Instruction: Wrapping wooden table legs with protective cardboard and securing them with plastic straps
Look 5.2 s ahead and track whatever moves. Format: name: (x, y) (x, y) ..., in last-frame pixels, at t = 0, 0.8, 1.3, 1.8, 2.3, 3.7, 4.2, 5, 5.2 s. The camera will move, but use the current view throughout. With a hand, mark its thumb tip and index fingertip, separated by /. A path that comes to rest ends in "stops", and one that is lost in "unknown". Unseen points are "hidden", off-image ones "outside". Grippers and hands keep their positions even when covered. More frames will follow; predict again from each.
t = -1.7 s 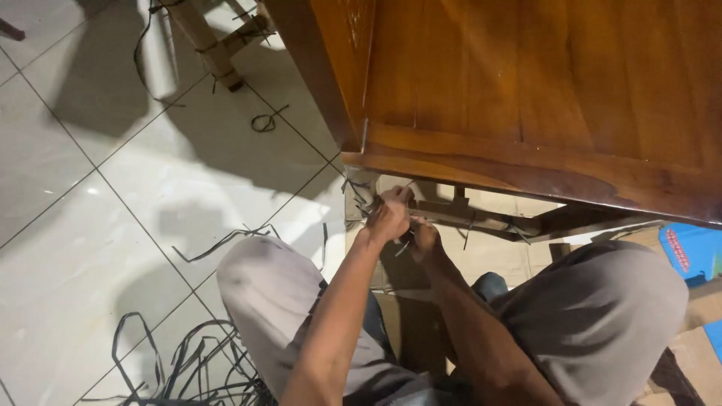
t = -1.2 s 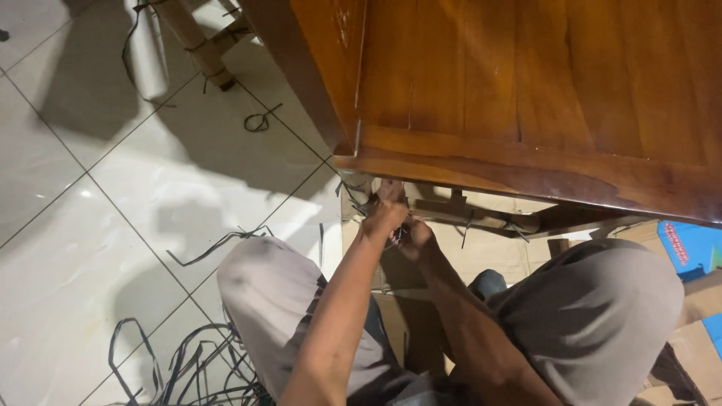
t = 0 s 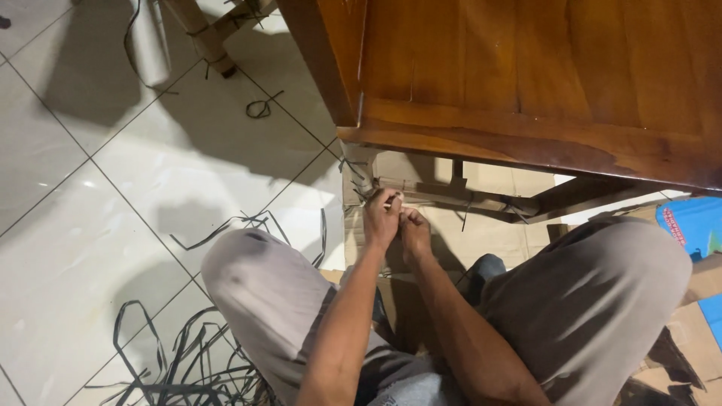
left hand: (402, 197)/(400, 198) (394, 204)/(396, 202) (393, 210)/(395, 202) (391, 205)/(394, 204) (396, 199)/(397, 200) (394, 194)/(397, 194) (391, 197)/(387, 192) (401, 183)/(402, 181) (395, 183)/(395, 183)
right hand: (400, 209)/(403, 217) (408, 200)/(412, 205) (404, 193)/(407, 194) (403, 198)/(401, 200) (401, 203)/(399, 199) (401, 199)/(405, 196) (401, 200)/(402, 199) (406, 195)/(411, 197) (406, 203)/(409, 205)

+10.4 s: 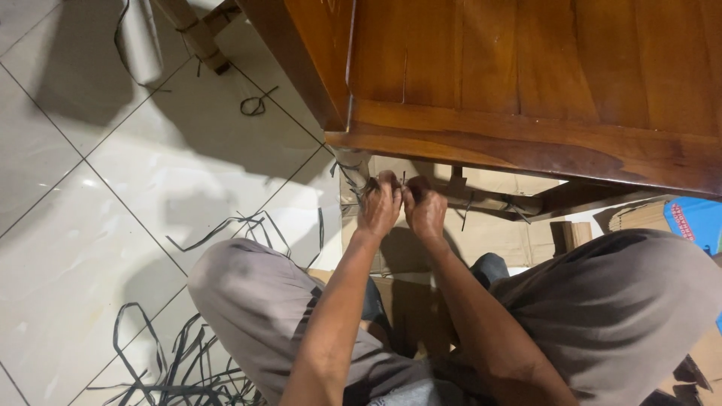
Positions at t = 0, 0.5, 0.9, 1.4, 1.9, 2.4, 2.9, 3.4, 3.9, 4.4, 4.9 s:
left hand: (397, 193)/(390, 181) (397, 194)/(390, 181) (398, 196)/(391, 192) (393, 201)/(395, 196) (391, 202)/(393, 196) (390, 198)/(389, 196) (390, 199)/(385, 201) (393, 197)/(386, 200) (392, 192)/(386, 193) (385, 201)/(382, 200) (414, 213)/(399, 192)
right hand: (403, 190)/(408, 195) (405, 193)/(406, 192) (402, 195)/(404, 194) (400, 198)/(400, 197) (400, 200)/(400, 197) (401, 200)/(404, 197) (406, 217)/(407, 202) (402, 205)/(408, 205) (402, 207)/(406, 208) (414, 214)/(417, 217) (518, 214)/(525, 217)

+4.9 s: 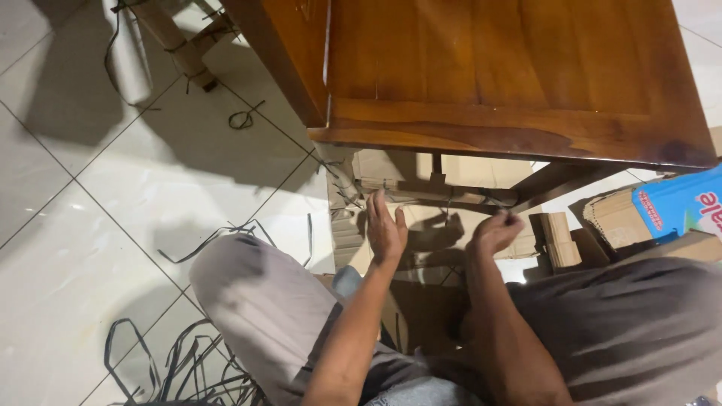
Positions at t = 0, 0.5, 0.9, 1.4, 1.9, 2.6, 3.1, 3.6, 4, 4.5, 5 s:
varnished wooden chair: (479, 63) (479, 63) (484, 51) (463, 37) (476, 28) (470, 20) (421, 10) (438, 14) (434, 22) stops
left hand: (398, 210)/(383, 190) (423, 209)/(394, 187) (416, 201)/(391, 179) (398, 166)/(373, 156) (423, 138)/(380, 120) (441, 124)/(402, 95) (356, 124)/(348, 109) (341, 113)/(333, 88) (377, 153)/(382, 138) (389, 213)/(378, 220) (478, 256)/(475, 257)
right hand: (500, 209)/(507, 213) (544, 199)/(560, 187) (534, 200)/(554, 186) (522, 199)/(524, 188) (587, 147)/(561, 140) (583, 140)/(562, 125) (497, 166)/(488, 155) (475, 161)/(456, 170) (479, 157)/(462, 161) (477, 195)/(464, 195) (524, 249)/(517, 248)

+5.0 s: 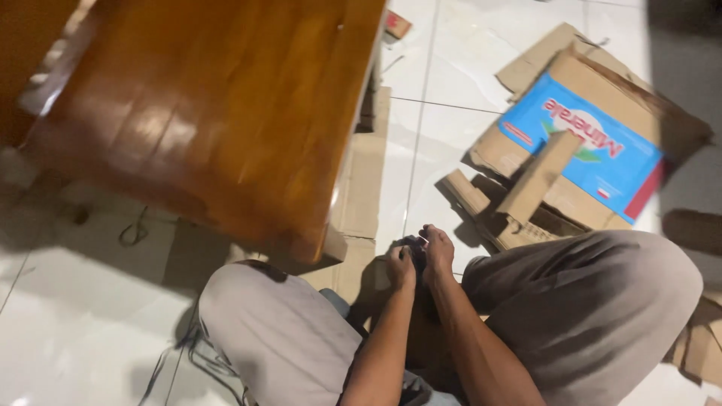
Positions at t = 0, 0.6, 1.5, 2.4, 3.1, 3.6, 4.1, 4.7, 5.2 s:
long folded cardboard sleeve: (539, 177) (539, 177) (492, 150) (457, 189) (319, 255) (272, 266) (205, 285) (236, 272) (240, 268)
left hand: (405, 248)/(406, 249) (430, 251)/(430, 252) (434, 199)/(430, 202) (422, 242)/(409, 229) (356, 263)/(326, 262) (329, 254)/(309, 249) (335, 232)/(286, 219) (326, 242)/(294, 217) (306, 254)/(312, 246)
right hand: (431, 225)/(428, 226) (536, 232)/(512, 230) (471, 230)/(464, 232) (466, 191)/(439, 191) (364, 213)/(351, 217) (324, 218)/(313, 214) (315, 230)/(304, 229) (312, 257)/(318, 224) (300, 256)/(311, 224)

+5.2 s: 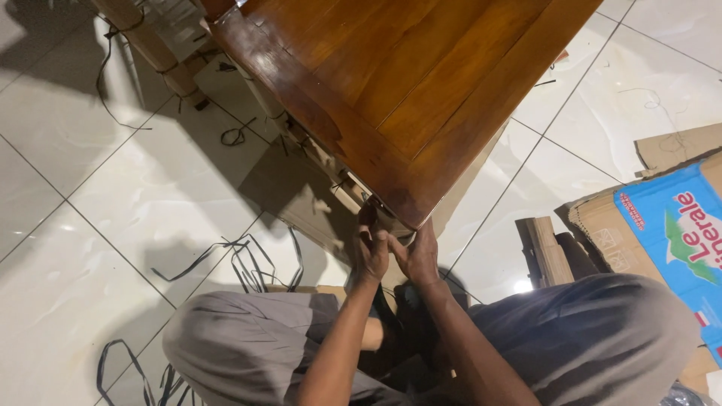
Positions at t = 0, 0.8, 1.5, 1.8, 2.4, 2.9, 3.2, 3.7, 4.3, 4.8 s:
left hand: (388, 235)/(390, 228) (389, 224)/(375, 209) (429, 218)/(409, 198) (428, 224)/(399, 191) (423, 222)/(412, 206) (413, 228)/(408, 208) (424, 226)/(390, 185) (429, 217)/(401, 185) (430, 215)/(398, 179) (416, 221)/(406, 202)
right hand: (382, 234)/(407, 209) (391, 234)/(417, 203) (390, 239)/(412, 207) (391, 237)/(407, 209) (402, 242)/(399, 225) (392, 236)/(406, 215) (392, 233)/(403, 213) (393, 237)/(401, 221) (398, 231)/(402, 211) (394, 240)/(406, 215)

